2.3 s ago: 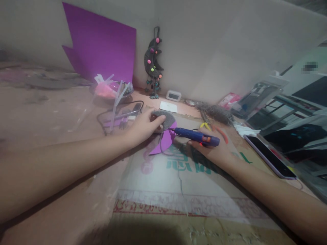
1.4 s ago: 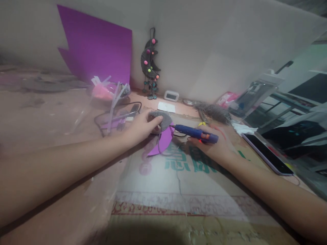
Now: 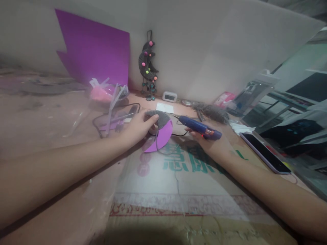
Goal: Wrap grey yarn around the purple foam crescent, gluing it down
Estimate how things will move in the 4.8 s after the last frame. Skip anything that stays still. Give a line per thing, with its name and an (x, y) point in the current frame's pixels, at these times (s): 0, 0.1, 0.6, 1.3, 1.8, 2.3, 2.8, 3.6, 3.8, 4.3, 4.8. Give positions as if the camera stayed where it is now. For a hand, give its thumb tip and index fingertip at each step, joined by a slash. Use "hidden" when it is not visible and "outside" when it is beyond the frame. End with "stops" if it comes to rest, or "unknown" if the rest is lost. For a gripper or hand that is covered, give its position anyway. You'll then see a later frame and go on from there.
blue hot glue gun: (199, 127) (197, 128) (195, 128) (195, 128) (195, 128) (195, 128) (195, 127) (198, 125) (196, 122) (196, 106) (179, 103)
right hand: (191, 131)/(191, 131) (190, 133)/(191, 132) (189, 133)/(189, 129) (190, 133)/(192, 130) (190, 132)/(192, 131) (189, 132)/(192, 131) (189, 131)/(192, 131) (191, 129)/(192, 129) (194, 130)/(190, 124) (193, 112)/(192, 109) (179, 109)/(181, 107)

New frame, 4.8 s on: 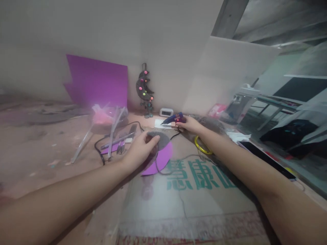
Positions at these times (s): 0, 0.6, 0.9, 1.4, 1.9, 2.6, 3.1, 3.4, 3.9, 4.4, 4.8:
purple foam crescent partly wrapped in grey yarn: (165, 149) (164, 142) (164, 143) (165, 143) (166, 145) (166, 147) (167, 149) stops
right hand: (176, 125)/(178, 122) (173, 174)/(171, 166) (178, 155)/(179, 159) (178, 191)/(171, 172) (179, 155)/(177, 158) (187, 138)/(184, 137) (185, 144)/(181, 146) (183, 146)/(182, 151) (186, 145)/(183, 145) (188, 146)/(183, 147) (184, 145)/(181, 145)

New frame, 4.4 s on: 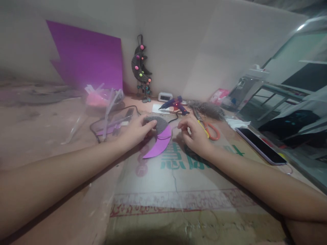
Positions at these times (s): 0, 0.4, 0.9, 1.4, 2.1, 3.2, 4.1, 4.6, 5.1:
purple foam crescent partly wrapped in grey yarn: (164, 133) (164, 133) (163, 131) (161, 133) (165, 137) (167, 139) (174, 130) (175, 134) (175, 134)
left hand: (157, 123)/(156, 124) (157, 123)/(156, 124) (156, 120)/(154, 122) (155, 122)/(153, 124) (160, 127)/(157, 129) (162, 130)/(159, 131) (161, 125)/(157, 135) (163, 128)/(156, 135) (163, 128)/(156, 135)
right hand: (185, 130)/(179, 130) (180, 128)/(177, 127) (171, 137)/(169, 122) (175, 129)/(174, 130) (177, 126)/(176, 128) (178, 125)/(178, 127) (175, 127)/(175, 136) (173, 130)/(171, 134) (174, 129)/(173, 136)

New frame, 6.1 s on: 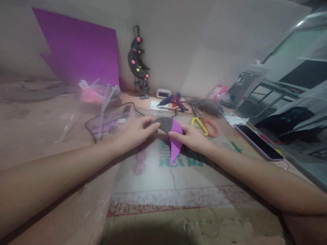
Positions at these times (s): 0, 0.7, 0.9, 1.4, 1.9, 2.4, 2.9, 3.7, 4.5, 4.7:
purple foam crescent partly wrapped in grey yarn: (174, 129) (170, 127) (170, 126) (172, 128) (173, 132) (174, 133) (173, 135) stops
left hand: (161, 124)/(154, 132) (155, 120)/(151, 130) (155, 120)/(153, 130) (158, 122)/(153, 131) (161, 127)/(155, 134) (161, 127)/(155, 134) (161, 127)/(154, 135) (163, 130)/(159, 138) (162, 131)/(156, 137) (162, 131)/(157, 137)
right hand: (168, 133)/(169, 137) (181, 115)/(183, 124) (183, 113)/(181, 124) (177, 119)/(175, 126) (171, 128)/(172, 133) (176, 120)/(176, 129) (174, 125)/(171, 118) (175, 126)/(169, 125) (176, 121)/(175, 129) (176, 122)/(176, 129)

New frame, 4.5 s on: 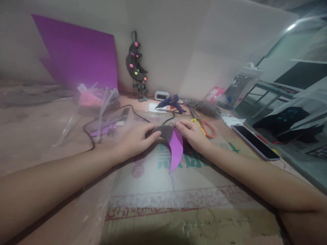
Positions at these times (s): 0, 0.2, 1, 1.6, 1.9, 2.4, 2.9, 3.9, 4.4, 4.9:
purple foam crescent partly wrapped in grey yarn: (174, 137) (174, 138) (174, 134) (172, 120) (173, 116) (168, 121) (169, 124) (167, 121) (166, 119) (170, 116)
left hand: (161, 133)/(155, 139) (160, 133)/(155, 139) (160, 130)/(153, 137) (153, 120)/(153, 129) (157, 123)/(156, 131) (151, 117)/(148, 125) (152, 119)/(150, 125) (151, 117)/(148, 125) (149, 115)/(148, 120) (151, 116)/(155, 126)
right hand: (174, 123)/(173, 131) (174, 124)/(174, 131) (176, 120)/(176, 132) (175, 123)/(175, 129) (176, 121)/(175, 127) (178, 120)/(177, 116) (176, 125)/(176, 118) (175, 122)/(173, 124) (174, 122)/(172, 127) (180, 122)/(174, 125)

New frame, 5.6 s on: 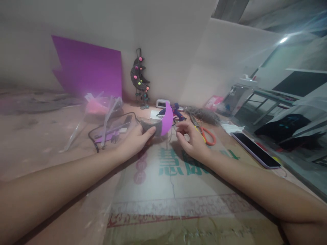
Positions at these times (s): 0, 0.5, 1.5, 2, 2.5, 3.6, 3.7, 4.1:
grey yarn skein: (207, 116) (207, 116) (207, 116) (208, 115) (212, 114) (213, 116) (214, 114) (225, 112)
right hand: (178, 135)/(176, 128) (178, 128)/(175, 130) (206, 131)/(199, 132) (211, 123)/(212, 110) (216, 111)/(213, 118) (228, 95)/(225, 96) (230, 92)/(227, 93) (242, 89)/(239, 90)

